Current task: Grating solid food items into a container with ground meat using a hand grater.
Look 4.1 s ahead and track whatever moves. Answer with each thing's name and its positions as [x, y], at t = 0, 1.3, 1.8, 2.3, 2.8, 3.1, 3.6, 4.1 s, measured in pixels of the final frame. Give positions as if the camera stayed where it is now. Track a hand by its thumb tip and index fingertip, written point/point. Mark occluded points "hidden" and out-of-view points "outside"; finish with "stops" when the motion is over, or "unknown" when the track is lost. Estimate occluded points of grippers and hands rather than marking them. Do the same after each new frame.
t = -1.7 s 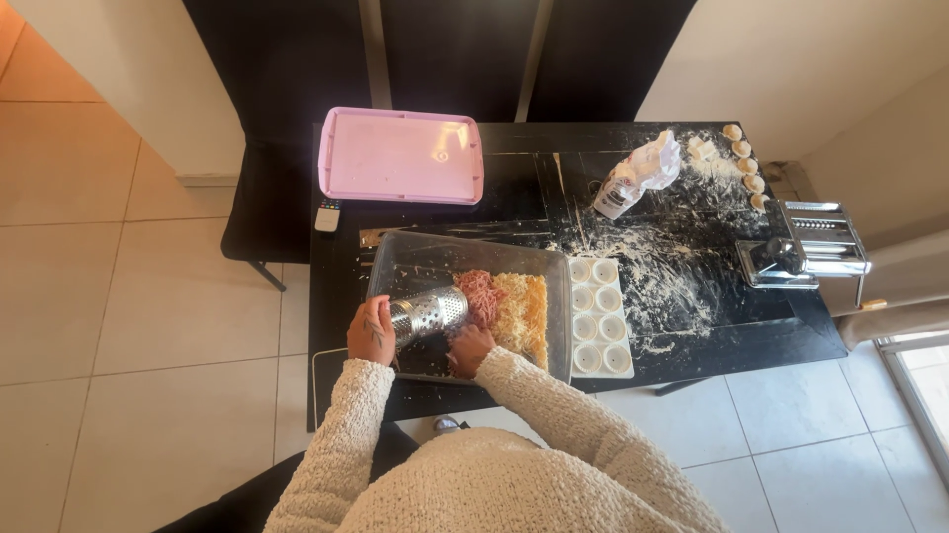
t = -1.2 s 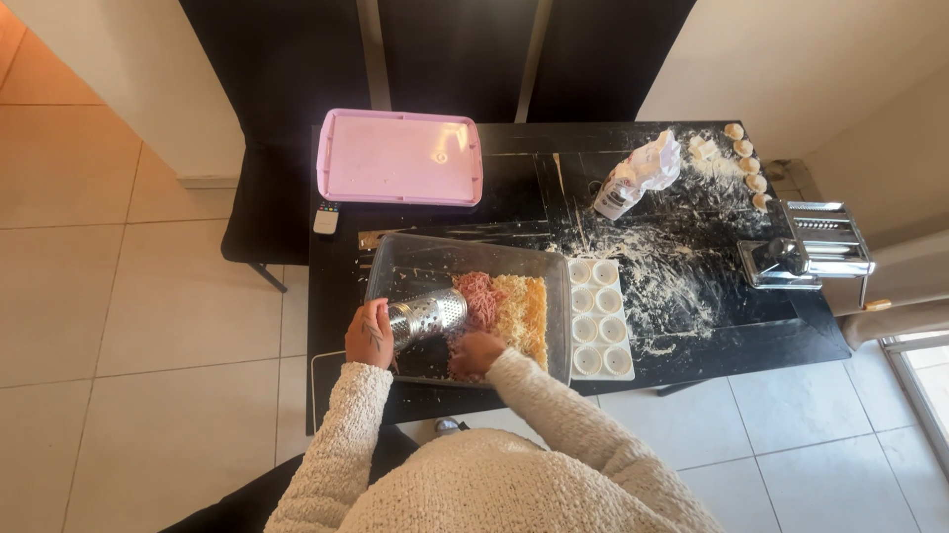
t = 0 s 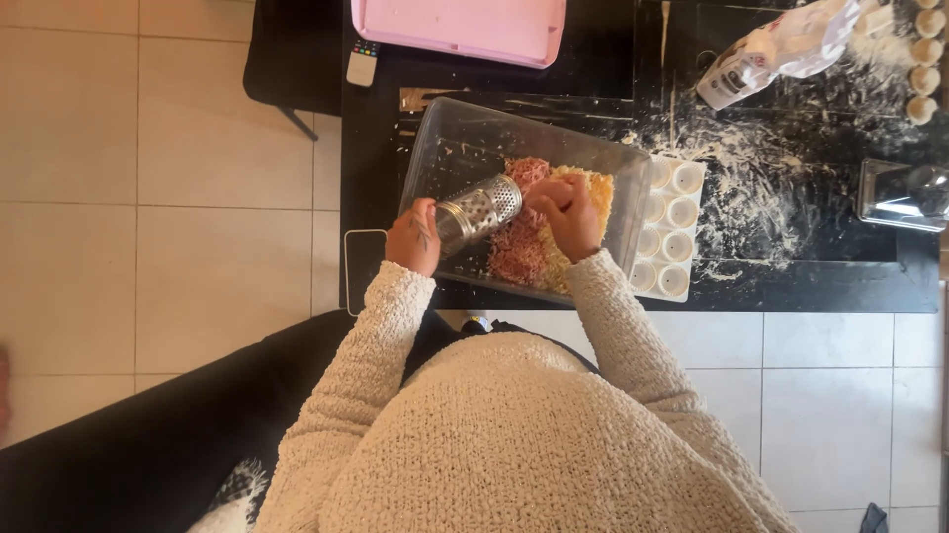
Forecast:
pink chunk of ham: [547, 195] [521, 179] [495, 191] [521, 182] [526, 189] [531, 184] [530, 191] [505, 198]
right hand: [539, 195]/[553, 180] [520, 172]/[517, 160] [501, 194]/[489, 181] [521, 179]/[512, 168] [520, 193]/[521, 180] [536, 188]/[534, 167] [530, 188]/[526, 179] [503, 203]/[501, 186]

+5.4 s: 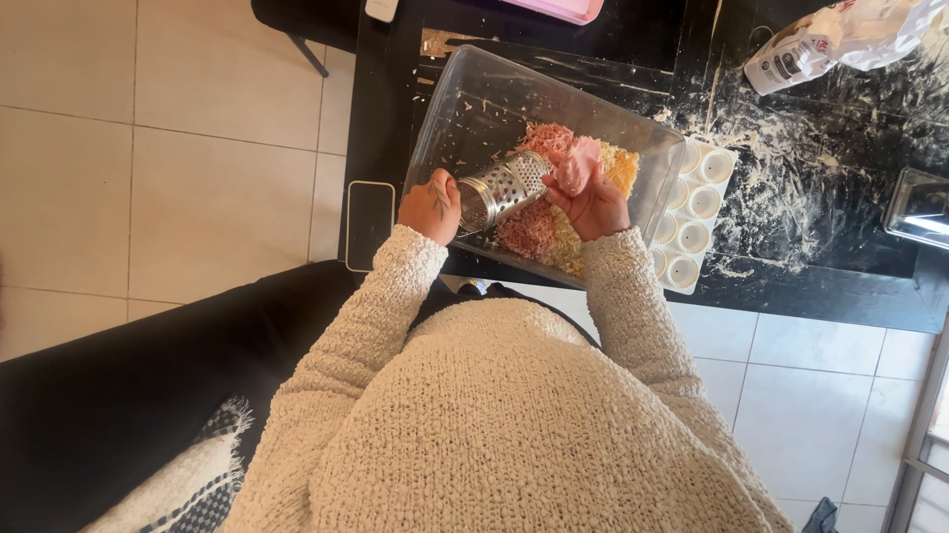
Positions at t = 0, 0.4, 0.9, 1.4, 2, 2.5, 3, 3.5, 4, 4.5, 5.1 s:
pink chunk of ham: [577, 164] [562, 174] [530, 177] [543, 162] [530, 175] [538, 166] [550, 166] [568, 173] [545, 174] [534, 173] [558, 168]
right hand: [600, 165]/[573, 143] [568, 176]/[561, 155] [529, 176]/[524, 176] [540, 164]/[540, 157] [526, 179]/[523, 168] [536, 170]/[534, 159] [554, 170]/[553, 158] [590, 165]/[573, 148] [548, 175]/[552, 159] [528, 177]/[531, 162] [556, 169]/[566, 153]

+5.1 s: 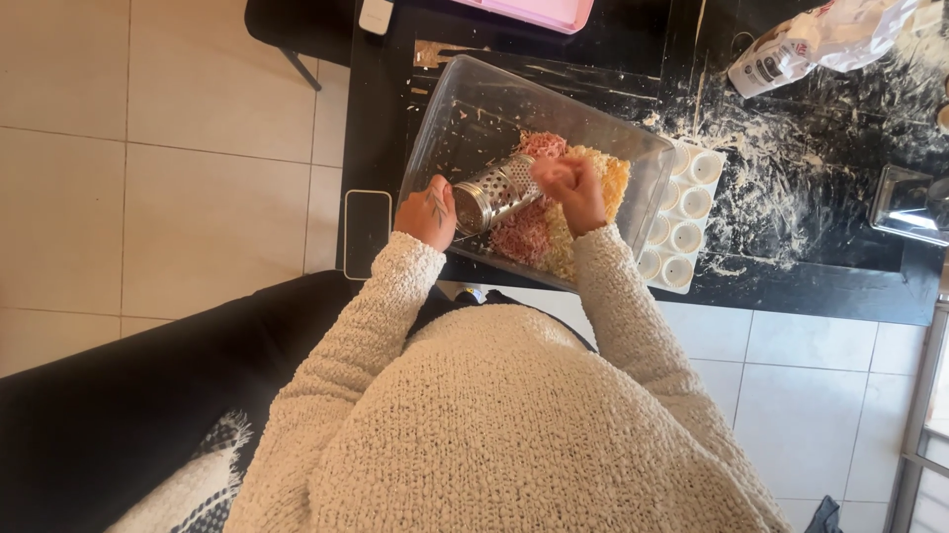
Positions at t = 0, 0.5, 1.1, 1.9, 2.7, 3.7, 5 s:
cylindrical metal hand grater: [494, 194] [493, 194] [493, 193] [492, 215] [492, 206] [493, 199] [488, 197]
pink chunk of ham: [550, 173] [537, 174] [537, 172] [536, 179] [531, 183] [537, 160] [529, 162]
right hand: [548, 174]/[557, 158] [530, 174]/[546, 159] [541, 175]/[540, 152] [530, 196]/[522, 170] [519, 188]/[525, 166] [535, 155]/[537, 141] [521, 161]/[528, 147]

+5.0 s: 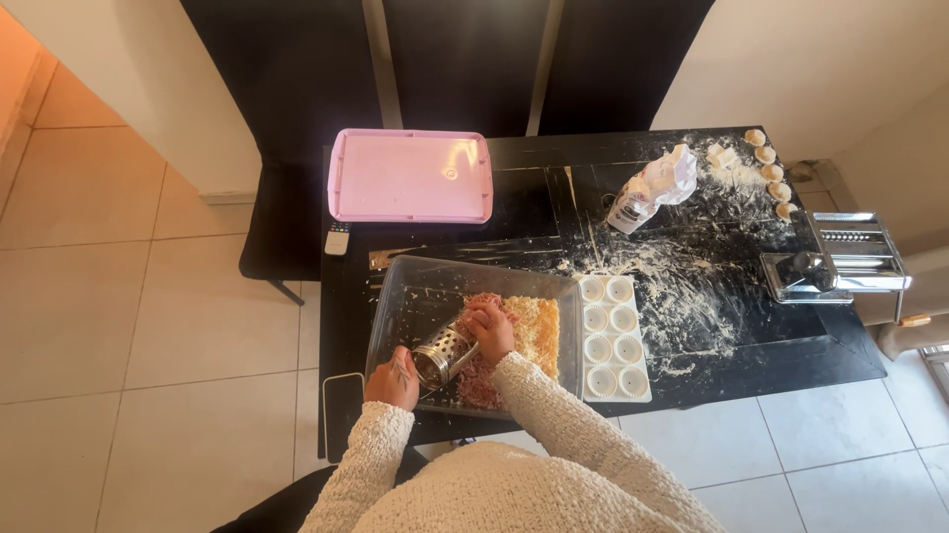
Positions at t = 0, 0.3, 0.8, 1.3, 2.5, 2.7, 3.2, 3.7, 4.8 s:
pink chunk of ham: [474, 318] [479, 304] [468, 323] [471, 316] [482, 341] [484, 333] [496, 342] [475, 352] [503, 349]
left hand: [409, 355]/[406, 359] [408, 355]/[406, 360] [407, 350]/[406, 359] [408, 357]/[406, 363] [419, 375]/[419, 372] stops
right hand: [468, 319]/[470, 307] [479, 307]/[477, 298] [458, 325]/[458, 312] [465, 315]/[466, 304] [477, 346]/[476, 338] [482, 337]/[478, 327] [495, 348]/[502, 334] [479, 362]/[466, 348] [503, 349]/[507, 336]

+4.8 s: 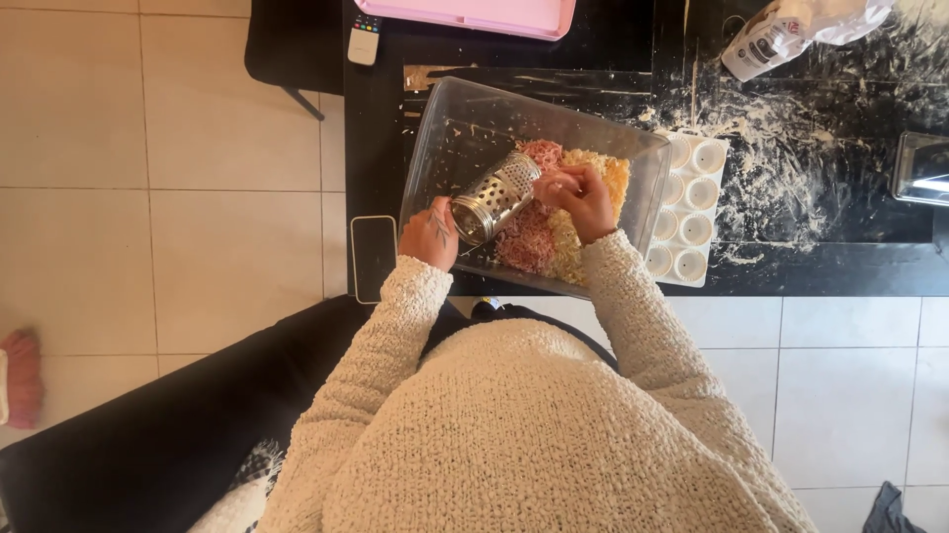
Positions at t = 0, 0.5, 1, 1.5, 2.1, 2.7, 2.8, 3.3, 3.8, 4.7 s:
pink chunk of ham: [555, 187] [521, 189] [529, 176] [524, 195] [535, 167] [553, 172] [555, 173] [545, 176] [520, 172] [519, 174]
right hand: [554, 187]/[562, 171] [514, 194]/[508, 185] [535, 184]/[519, 174] [519, 198]/[516, 187] [526, 174]/[520, 165] [552, 173]/[551, 154] [554, 175]/[560, 160] [547, 180]/[550, 154] [520, 173]/[511, 163] [513, 179]/[512, 157]

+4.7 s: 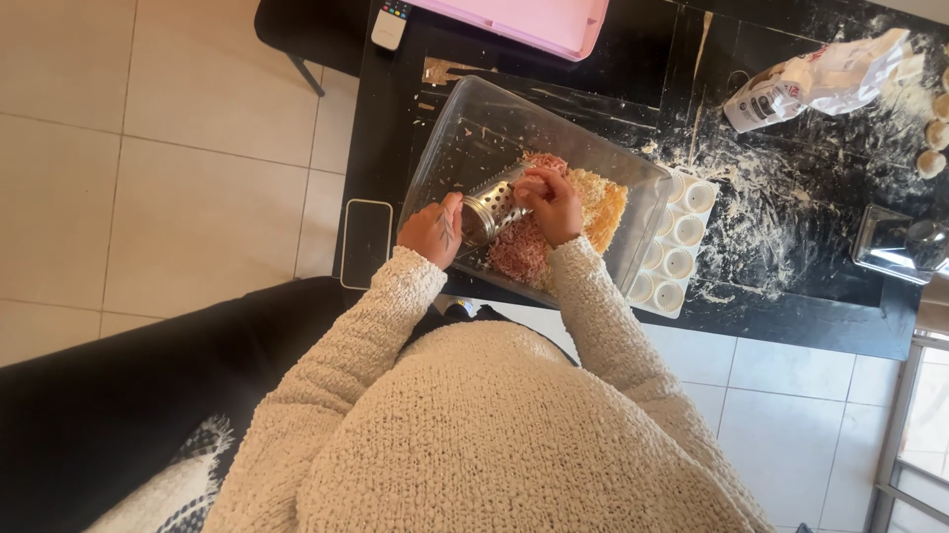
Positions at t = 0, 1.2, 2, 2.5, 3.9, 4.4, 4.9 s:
pink chunk of ham: [529, 188] [537, 181] [526, 187] [534, 170] [563, 169] [553, 189] [540, 189]
right hand: [522, 192]/[525, 171] [531, 186]/[534, 166] [523, 186]/[531, 172] [530, 171]/[538, 159] [561, 164]/[570, 153] [568, 181]/[552, 171] [537, 191]/[544, 180]

